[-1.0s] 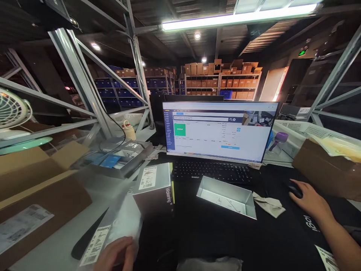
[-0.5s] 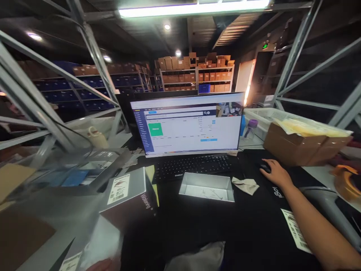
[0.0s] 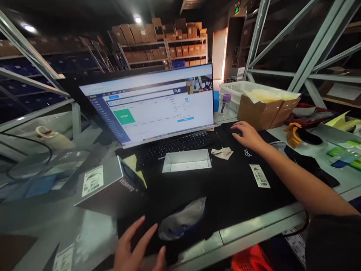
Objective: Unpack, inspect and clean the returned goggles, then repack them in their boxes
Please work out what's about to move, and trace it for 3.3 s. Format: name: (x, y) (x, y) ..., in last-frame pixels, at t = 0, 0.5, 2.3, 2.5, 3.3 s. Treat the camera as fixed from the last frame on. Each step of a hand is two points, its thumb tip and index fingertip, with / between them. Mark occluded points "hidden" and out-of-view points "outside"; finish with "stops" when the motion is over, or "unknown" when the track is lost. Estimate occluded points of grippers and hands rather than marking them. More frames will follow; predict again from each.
black Wakening goggle case: (182, 224) (182, 224) (184, 226) (182, 224) (180, 244)
left hand: (156, 241)/(156, 227) (182, 245)/(158, 206) (192, 248)/(195, 241) unknown
right hand: (233, 134)/(231, 131) (209, 247)/(186, 205) (196, 205)/(190, 209) (191, 197)/(186, 199) outside/(182, 229)

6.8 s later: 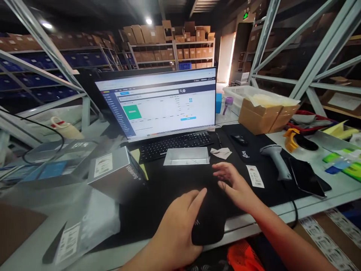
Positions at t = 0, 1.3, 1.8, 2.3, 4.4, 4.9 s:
black Wakening goggle case: (209, 215) hidden hidden hidden (223, 180) (244, 167)
silver inner box tray: (187, 157) (185, 207) (200, 200) (184, 207) (223, 184) (240, 179)
left hand: (193, 230)/(206, 189) (182, 223)/(187, 225) (182, 226)/(185, 226) (185, 222)/(185, 225) unknown

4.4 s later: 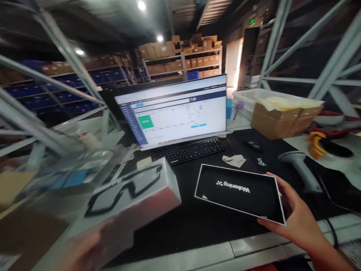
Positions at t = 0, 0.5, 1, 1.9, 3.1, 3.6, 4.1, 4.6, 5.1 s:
black Wakening goggle case: (240, 192) (264, 177) (276, 223) hidden hidden hidden hidden hidden hidden
silver inner box tray: (240, 196) (261, 191) (277, 226) hidden hidden hidden hidden hidden hidden
silver box cover with goggles picture: hidden hidden (169, 243) (200, 239) (220, 196) (214, 200) stops
white barcode label: hidden hidden (267, 186) (267, 186) (271, 180) (186, 185) (175, 194) (181, 190) (180, 187)
right hand: (256, 211)/(266, 175) (283, 210)/(285, 175) (311, 248)/(283, 192) outside/(229, 195) (270, 176)/(267, 167) (210, 167)/(208, 167) (207, 171)/(205, 169) (212, 173)/(203, 171) (213, 185)/(203, 189)

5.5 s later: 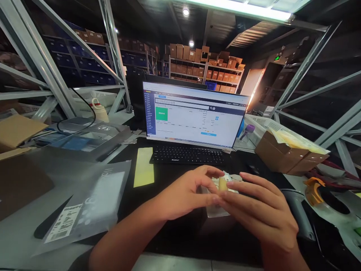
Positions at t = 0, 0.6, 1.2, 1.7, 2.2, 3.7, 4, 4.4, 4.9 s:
white barcode label: (228, 183) (227, 181) (225, 181) (222, 182) (225, 180) (216, 169) (214, 170) (213, 170) (231, 155)
small yellow label backing: (223, 184) (220, 185) (218, 186) (209, 190) (215, 185) (228, 166) (225, 169) (224, 169) (215, 154)
left hand: (224, 202)/(223, 204) (224, 199)/(221, 203) (222, 198)/(219, 204) (221, 199)/(221, 201) (222, 195)/(225, 197) (216, 176)/(221, 180) (213, 177)/(220, 177) (212, 176)/(220, 177) (193, 156)/(193, 159)
right hand: (229, 205)/(222, 205) (230, 209)/(222, 207) (228, 206)/(221, 208) (238, 221)/(220, 216) (237, 202)/(219, 199) (225, 179)/(224, 180) (221, 181)/(222, 179) (224, 179)/(220, 180) (245, 156)/(244, 158)

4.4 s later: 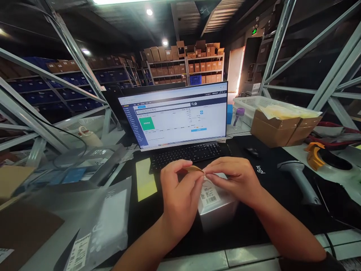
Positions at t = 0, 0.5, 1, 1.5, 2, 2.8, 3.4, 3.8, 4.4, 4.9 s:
silver box cover with goggles picture: (215, 203) (215, 203) (215, 203) (215, 203) (215, 203) (215, 203) (208, 196) (205, 190) stops
white barcode label: (196, 169) (216, 147) (218, 145) (212, 150) (209, 181) (210, 170) (206, 188) (202, 185) stops
small yellow label backing: (193, 169) (191, 154) (175, 178) hidden hidden hidden (174, 175) stops
left hand: (196, 175)/(202, 174) (176, 160)/(177, 162) (182, 169)/(178, 171) (185, 150)/(193, 157) (204, 172)/(200, 178) (194, 186)/(195, 173) (206, 212)/(189, 179) (199, 205)/(189, 179) (197, 207)/(190, 180) (197, 209)/(191, 180)
right hand: (206, 175)/(203, 176) (226, 145)/(227, 147) (232, 139)/(234, 140) (229, 146)/(229, 145) (215, 161)/(215, 155) (207, 159)/(217, 170) (198, 175)/(213, 186) (193, 177)/(211, 187) stops

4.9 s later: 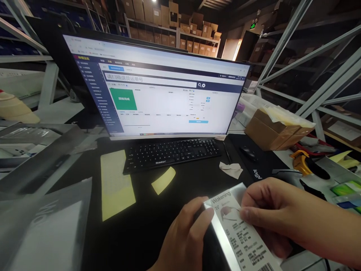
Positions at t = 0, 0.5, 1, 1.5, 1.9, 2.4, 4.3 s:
silver box cover with goggles picture: (237, 233) (238, 232) (241, 232) (243, 233) (247, 236) (239, 240) outside
white barcode label: (241, 230) (242, 229) (245, 231) (247, 232) (247, 237) (244, 239) (234, 270)
frosted plastic bag with label: (45, 230) (45, 230) (45, 230) (45, 230) (45, 230) (45, 230) outside
left hand: outside/(210, 212) (227, 261)/(216, 213) (224, 256)/(213, 210) (226, 257)/(224, 211) (230, 257)/(219, 200) outside/(223, 195) (110, 206)/(99, 185)
right hand: (226, 217)/(250, 230) (224, 217)/(250, 231) (226, 220)/(247, 230) (234, 223)/(251, 230) (236, 220)/(263, 229) outside/(291, 269) (160, 181)/(153, 178)

